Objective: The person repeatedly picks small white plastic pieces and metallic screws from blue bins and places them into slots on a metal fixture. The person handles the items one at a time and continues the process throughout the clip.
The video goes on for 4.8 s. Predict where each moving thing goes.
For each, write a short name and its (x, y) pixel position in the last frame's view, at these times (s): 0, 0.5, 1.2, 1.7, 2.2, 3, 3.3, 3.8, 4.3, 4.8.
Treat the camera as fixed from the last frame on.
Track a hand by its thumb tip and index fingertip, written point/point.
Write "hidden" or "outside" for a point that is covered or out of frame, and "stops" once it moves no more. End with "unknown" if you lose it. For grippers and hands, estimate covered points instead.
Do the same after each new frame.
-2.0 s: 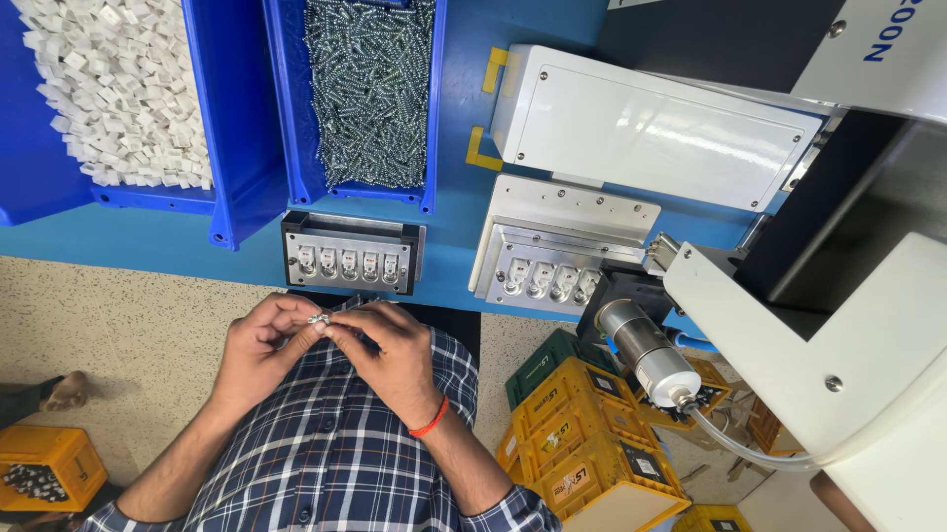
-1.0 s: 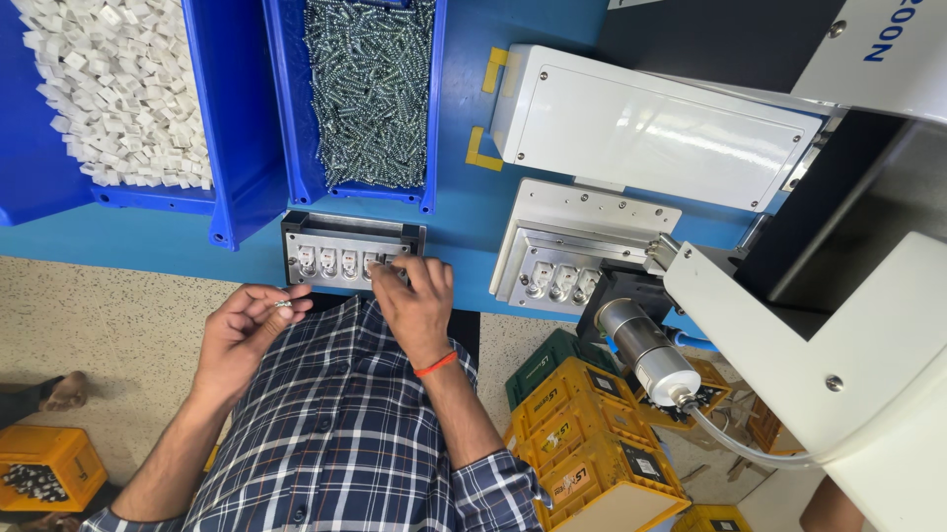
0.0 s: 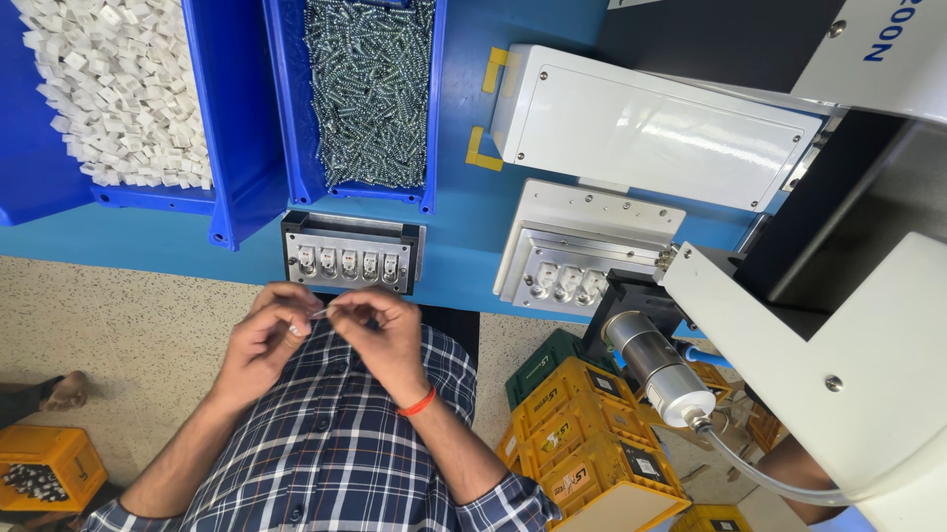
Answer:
handful of metal screws: (305, 321) (270, 301) (279, 291) (300, 301) (286, 290) hidden hidden hidden hidden hidden
handful of white plastic pieces: hidden hidden hidden hidden hidden hidden hidden hidden (125, 116) (124, 275)
left hand: (308, 332)/(309, 331) (269, 307)/(281, 298) (277, 302)/(281, 282) (296, 306)/(308, 286) (282, 298)/(285, 284) (242, 281)/(244, 271) (179, 243)/(171, 235) (200, 91)/(185, 88) (96, 81)/(139, 73) (106, 246)/(142, 285)
right hand: (329, 314)/(332, 304) (349, 276)/(348, 269) (353, 279)/(348, 268) (312, 312)/(308, 300) (328, 270)/(328, 263) (313, 280)/(310, 268) (304, 266)/(307, 256) (327, 327)/(358, 324) (333, 333)/(357, 324) (251, 368)/(266, 333)

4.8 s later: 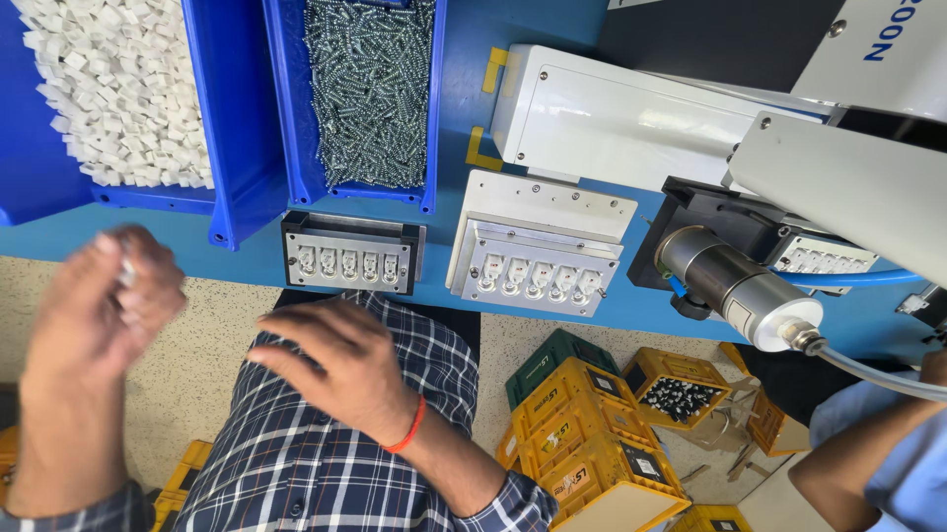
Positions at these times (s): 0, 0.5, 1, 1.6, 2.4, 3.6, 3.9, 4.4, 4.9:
handful of white plastic pieces: (124, 272) (204, 332) (166, 306) (98, 150) (244, 314) (265, 312) (271, 312) (276, 312) (310, 304)
left hand: (107, 243)/(142, 282) (183, 336)/(217, 324) (137, 303)/(185, 307) (67, 107)/(103, 94) (246, 295)/(270, 289) (264, 295)/(290, 290) (267, 295)/(288, 296) (273, 297)/(291, 298) (311, 305)/(324, 304)
right hand: (250, 365)/(266, 330) (218, 354)/(228, 329) (239, 357)/(238, 341) (395, 290)/(395, 274) (393, 278)/(394, 266) (387, 272)/(388, 264) (390, 270)/(391, 262) (391, 269)/(392, 262) (330, 329)/(333, 304)

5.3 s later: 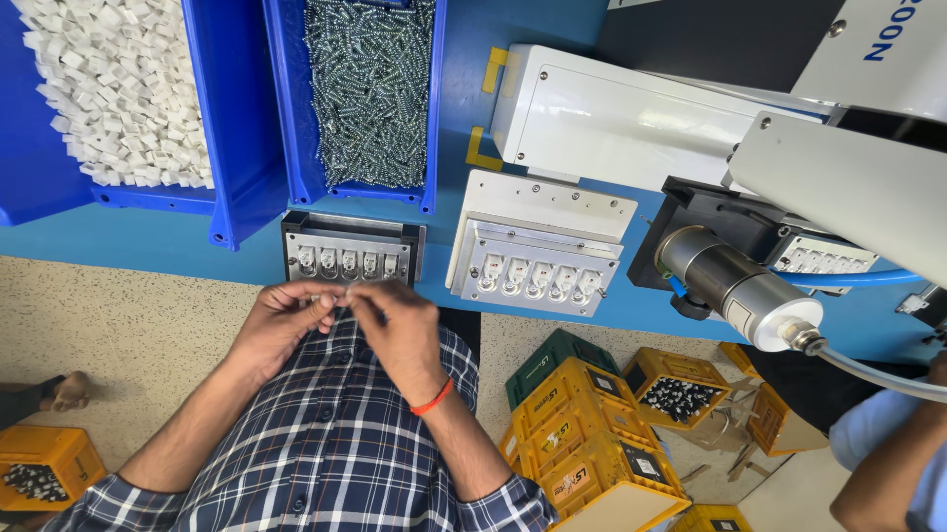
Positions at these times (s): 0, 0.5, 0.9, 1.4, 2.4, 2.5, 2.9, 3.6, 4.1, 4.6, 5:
handful of white plastic pieces: (315, 303) (289, 293) (285, 294) (295, 298) (284, 299) (288, 299) (294, 296) (263, 289) (254, 299) hidden hidden
left hand: (326, 300)/(337, 293) (284, 290)/(303, 285) (278, 294)/(293, 290) (304, 296)/(312, 293) (274, 296)/(297, 287) (278, 300)/(298, 286) (285, 289)/(300, 277) (256, 297)/(264, 280) (266, 299)/(273, 295) (71, 219)/(74, 169) (189, 263)/(190, 261)
right hand: (353, 297)/(353, 287) (369, 269)/(369, 261) (372, 266)/(370, 260) (313, 311)/(307, 292) (345, 262)/(342, 250) (326, 282)/(320, 260) (313, 296)/(310, 287) (326, 261)/(323, 258) (277, 310)/(269, 294) (306, 267)/(300, 261) (304, 255)/(299, 249)

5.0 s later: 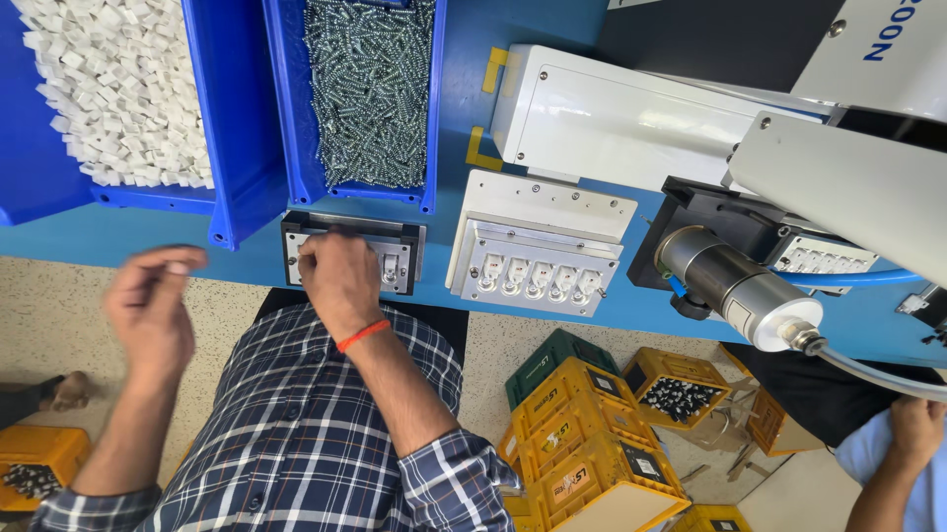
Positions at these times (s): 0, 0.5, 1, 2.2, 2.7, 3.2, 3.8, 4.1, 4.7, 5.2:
metal five-slot fixture plate: (348, 262) (348, 262) (348, 262) (348, 262) (345, 267) (592, 317) hidden hidden hidden hidden
metal five-slot fixture plate: (540, 278) (540, 278) (540, 278) (540, 278) (540, 278) (540, 278) (528, 361) (345, 312) (348, 264) (348, 264)
metal five-slot fixture plate: (824, 260) (824, 260) (824, 260) (824, 260) (824, 260) (824, 260) (824, 260) (814, 263) (588, 329) (534, 281)
left hand: (187, 263)/(188, 261) (297, 279)/(290, 254) (344, 279)/(339, 264) (185, 269)/(165, 250) (267, 249)/(263, 231) (498, 335)/(506, 275) (489, 356)/(518, 321) (349, 344)/(357, 278) (352, 292)/(362, 234) (355, 285)/(362, 227)
right hand: (303, 255)/(298, 249) (320, 277)/(323, 260) (371, 283)/(371, 268) unknown

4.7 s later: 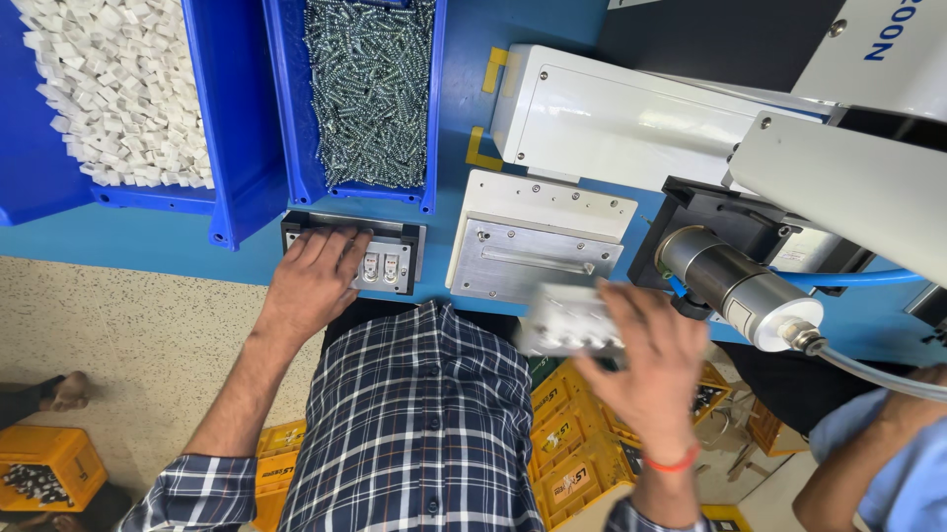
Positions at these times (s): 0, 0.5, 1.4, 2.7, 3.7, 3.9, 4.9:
metal five-slot fixture plate: (589, 324) (535, 277) (543, 275) stops
handful of metal screws: hidden hidden hidden (373, 125) (317, 338) (322, 335) (304, 308)
left hand: (353, 291)/(363, 233) (356, 283)/(363, 226) (373, 251)/(388, 212) (379, 133)/(368, 103) (325, 355)/(328, 318) (319, 343)/(330, 320) (301, 314)/(316, 297)
right hand: (580, 346)/(611, 289) (530, 318)/(538, 232) (728, 144)/(788, 117) (519, 323)/(523, 308) (341, 355)/(329, 330) (339, 350)/(340, 336) (374, 289)/(374, 267)

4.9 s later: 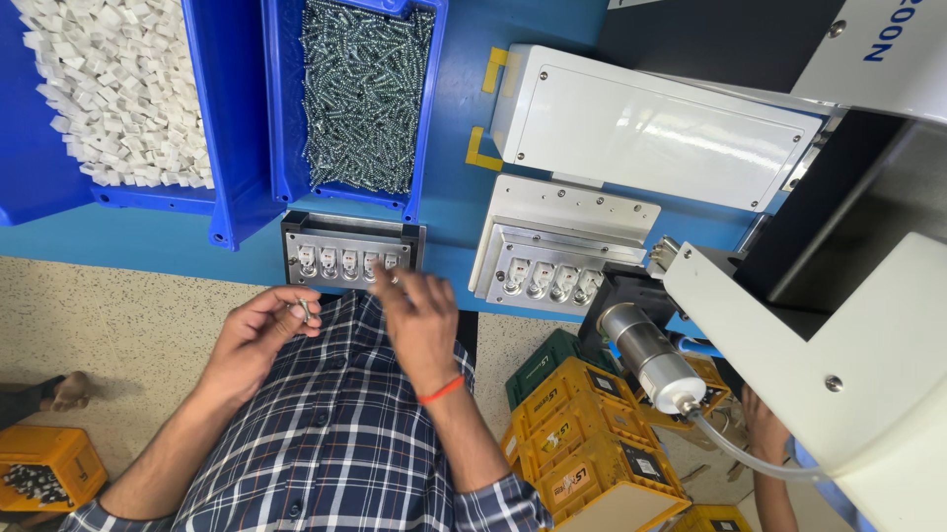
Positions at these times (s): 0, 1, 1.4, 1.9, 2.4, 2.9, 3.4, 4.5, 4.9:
handful of metal screws: (303, 309) (315, 315) (298, 303) (308, 308) (302, 307) (284, 295) (303, 294) (281, 335) hidden
left hand: (301, 315)/(316, 298) (308, 319)/(316, 304) (297, 310)/(307, 292) (310, 312)/(316, 278) (312, 313)/(323, 288) (275, 291)/(295, 278) (294, 295)/(313, 282) (277, 335)/(259, 257) (229, 306)/(224, 273)
right hand: (374, 290)/(374, 268) (335, 317)/(338, 307) (371, 288)/(375, 280) (337, 309)/(337, 290) (322, 328)/(318, 314) (355, 278)/(353, 266) (313, 318)/(311, 308) (286, 340)/(280, 330) (312, 282)/(311, 274)

